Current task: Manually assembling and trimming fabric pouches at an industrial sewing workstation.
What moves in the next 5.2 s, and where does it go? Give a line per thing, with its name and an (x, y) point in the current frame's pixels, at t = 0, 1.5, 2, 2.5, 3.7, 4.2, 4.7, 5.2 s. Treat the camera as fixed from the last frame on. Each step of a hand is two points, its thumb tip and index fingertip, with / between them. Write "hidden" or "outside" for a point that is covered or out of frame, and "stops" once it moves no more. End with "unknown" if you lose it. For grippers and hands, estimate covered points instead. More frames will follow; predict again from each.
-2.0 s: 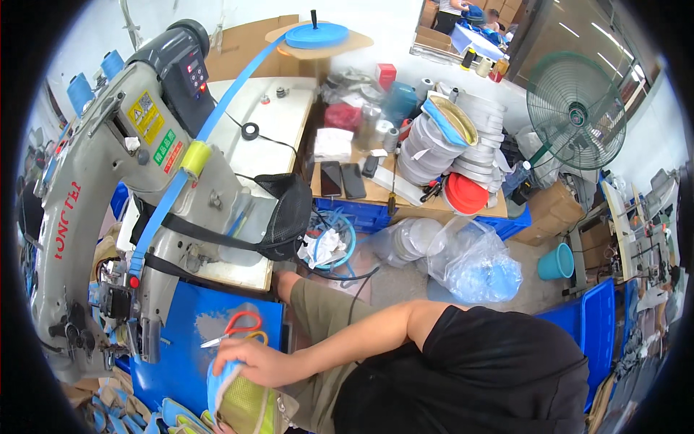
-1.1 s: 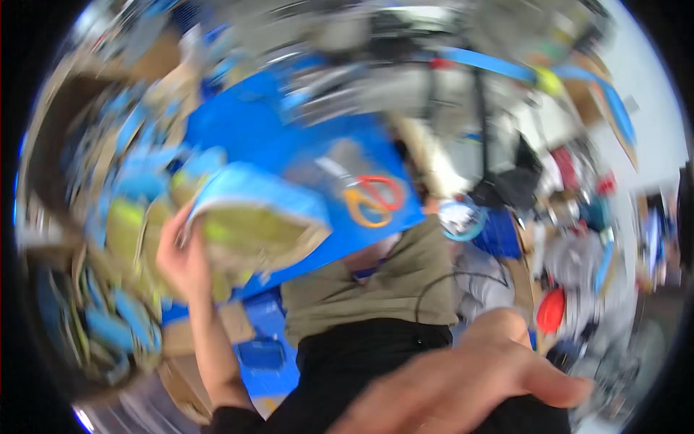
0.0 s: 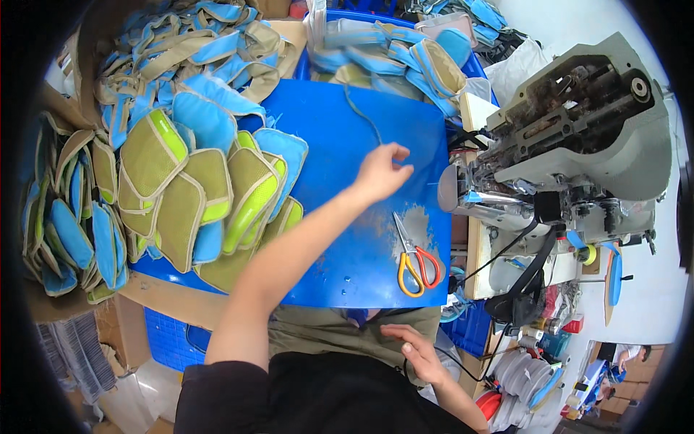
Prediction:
blue and khaki zippered fabric loop: hidden (208, 101) (218, 85) (336, 129) (390, 281) (369, 284) (353, 284) (336, 290)
left hand: (411, 168)/(406, 152) (289, 111)/(278, 96) (275, 100)/(261, 100) (279, 175)/(273, 171) (375, 270)/(380, 252) (362, 298)/(353, 271) (347, 289)/(339, 257) (300, 233)/(316, 214)

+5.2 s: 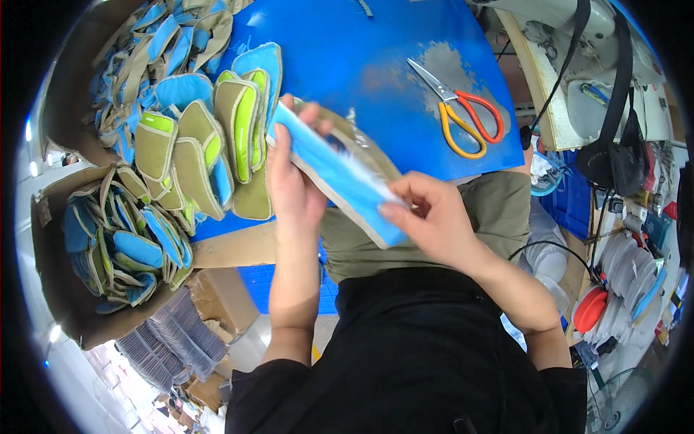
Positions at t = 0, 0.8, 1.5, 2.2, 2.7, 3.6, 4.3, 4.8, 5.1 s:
blue and khaki zippered fabric loop: (338, 174) (332, 145) (363, 141) (358, 144) (363, 164) (372, 159) (397, 190) stops
left hand: (271, 126)/(293, 100) (244, 109)/(282, 84) (305, 151)/(313, 157) (368, 153)/(361, 135) (329, 144)/(338, 126) (345, 163)/(375, 134) (393, 210)/(396, 185) (380, 217)/(361, 190) (376, 213)/(354, 191)
right hand: (389, 211)/(387, 199) (387, 200)/(385, 190) (369, 221)/(361, 214) (409, 185)/(408, 170) (425, 192)/(420, 176) (381, 199)/(381, 182) (414, 212)/(416, 197) (421, 214)/(418, 198) (424, 217)/(419, 198)

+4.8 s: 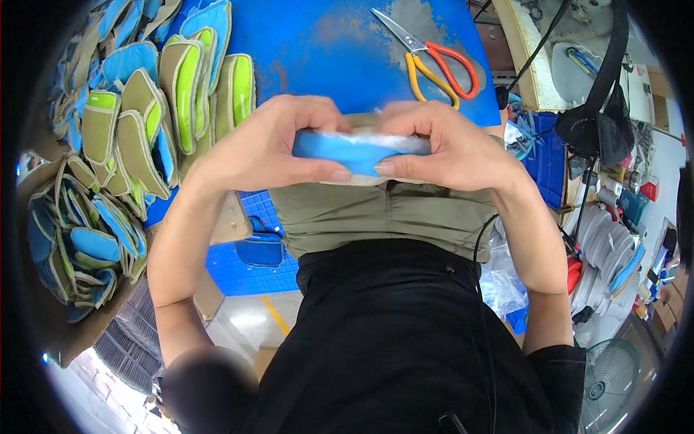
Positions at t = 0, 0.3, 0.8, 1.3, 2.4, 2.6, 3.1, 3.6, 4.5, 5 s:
blue and khaki zippered fabric loop: (360, 148) (360, 145) (353, 136) (371, 135) (361, 167) (349, 167) (372, 157) (357, 154) (367, 172) (356, 133)
left hand: (338, 178)/(315, 147) (333, 175)/(305, 149) (326, 163)/(317, 150) (325, 164)/(319, 161) (303, 208)/(308, 191) (307, 206)/(314, 187) (316, 171)/(306, 164) (342, 171)/(341, 119) (343, 173)/(335, 157) (314, 167)/(293, 140)
right hand: (387, 173)/(383, 155) (390, 177)/(384, 155) (387, 177)/(398, 159) (394, 117)/(400, 131) (412, 148)/(415, 134) (380, 177)/(382, 173) (407, 143)/(426, 105) (404, 160)/(386, 115) (397, 188)/(387, 158) (410, 164)/(402, 138)

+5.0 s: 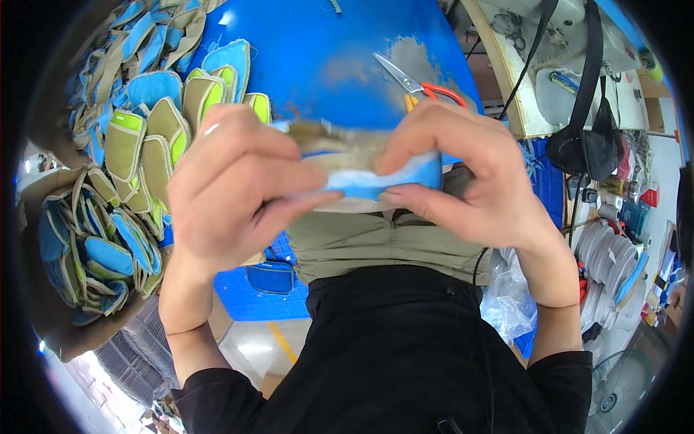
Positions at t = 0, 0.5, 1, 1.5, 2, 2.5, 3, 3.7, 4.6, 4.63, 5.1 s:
blue and khaki zippered fabric loop: (358, 168) (363, 133) (359, 152) (359, 152) (360, 153) (361, 145) (360, 143) (361, 146) (351, 144) (351, 142) (332, 185)
left hand: (325, 195)/(310, 173) (340, 177)/(335, 163) (343, 181)/(346, 169) (340, 165)/(346, 160) (346, 180)/(347, 168) (348, 171)/(341, 165) (348, 179)/(343, 172) (345, 164)/(338, 163) (339, 162)/(342, 147) (336, 161)/(340, 144) (317, 175)/(303, 172)
right hand: (402, 193)/(392, 171) (388, 170)/(381, 152) (381, 179)/(381, 165) (378, 161)/(381, 156) (380, 168)/(375, 161) (374, 174)/(373, 153) (380, 160)/(377, 155) (379, 162)/(371, 148) (366, 161)/(367, 153) (365, 161)/(366, 152) (347, 179)/(350, 166)

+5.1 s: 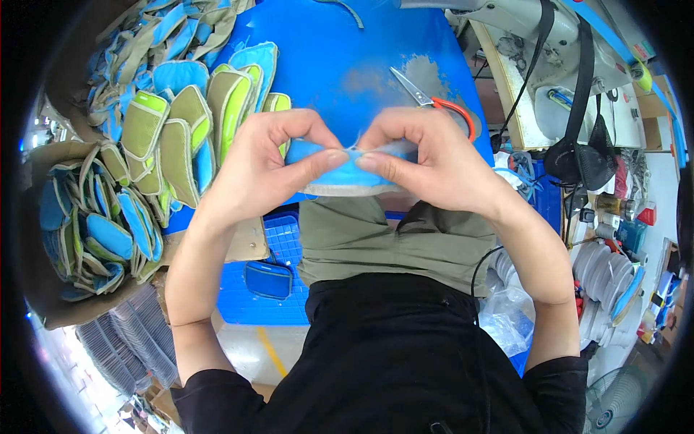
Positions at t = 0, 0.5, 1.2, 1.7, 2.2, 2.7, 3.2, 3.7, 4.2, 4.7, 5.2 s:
blue and khaki zippered fabric loop: (352, 171) (363, 173) (365, 160) (353, 144) (347, 175) (339, 195) (347, 229) (362, 242) (362, 238) (358, 171) (359, 170)
olive mesh panel with lime stripe: (144, 124) (144, 124) (144, 124) (145, 125) (164, 94) (291, 98) (333, 117) (345, 131) (346, 130) (340, 145) (352, 115)
left hand: (339, 162)/(326, 158) (365, 143)/(357, 149) (346, 176)/(332, 162) (135, 150)/(128, 159) (136, 111)/(123, 105) (237, 66)/(255, 57) (301, 81)/(311, 78) (314, 54)/(332, 89) (320, 52)/(332, 91) (345, 127)/(355, 121) (349, 127)/(352, 136)
right hand: (368, 166)/(369, 156) (375, 167)/(379, 167) (400, 167)/(401, 163) (387, 177)/(381, 174) (382, 199)/(365, 195) (388, 213)/(371, 210) (384, 259)/(371, 251) (388, 271)/(378, 266) (383, 264)/(380, 257) (380, 175)/(379, 171) (387, 155)/(384, 144)

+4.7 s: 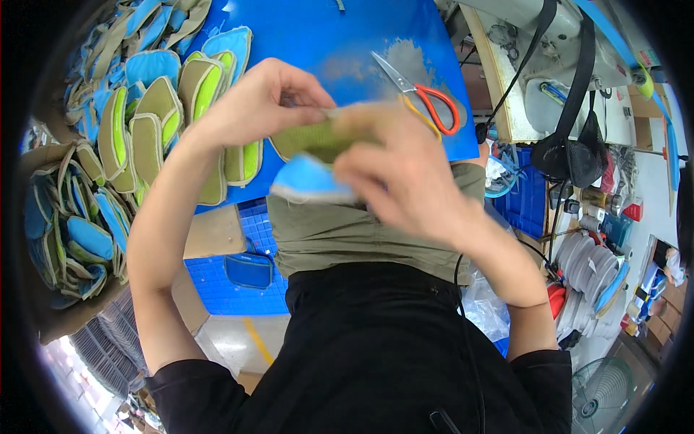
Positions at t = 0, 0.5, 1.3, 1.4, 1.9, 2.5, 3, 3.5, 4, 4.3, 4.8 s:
blue and khaki zippered fabric loop: (331, 168) (334, 165) (339, 170) (341, 166) (334, 160) (340, 157) (329, 106) (347, 44) (348, 20) (341, 23) (344, 15)
olive mesh panel with lime stripe: (314, 137) (320, 106) (369, 119) (378, 119) (393, 113) (457, 87) (635, 94) outside outside outside (451, 13)
left hand: (319, 118)/(330, 111) (323, 119)/(327, 128) (319, 138)/(305, 135) (324, 142)/(310, 139) (311, 139)/(296, 140) (310, 105)/(291, 105) (308, 30)/(284, 11) outside outside outside outside
right hand: (355, 172)/(353, 168) (363, 148)/(360, 137) (366, 155)/(373, 148) (368, 156)/(376, 150) (370, 146)/(391, 143) (377, 127)/(382, 121) (368, 71)/(360, 79) (390, 22)/(372, 28) outside outside outside

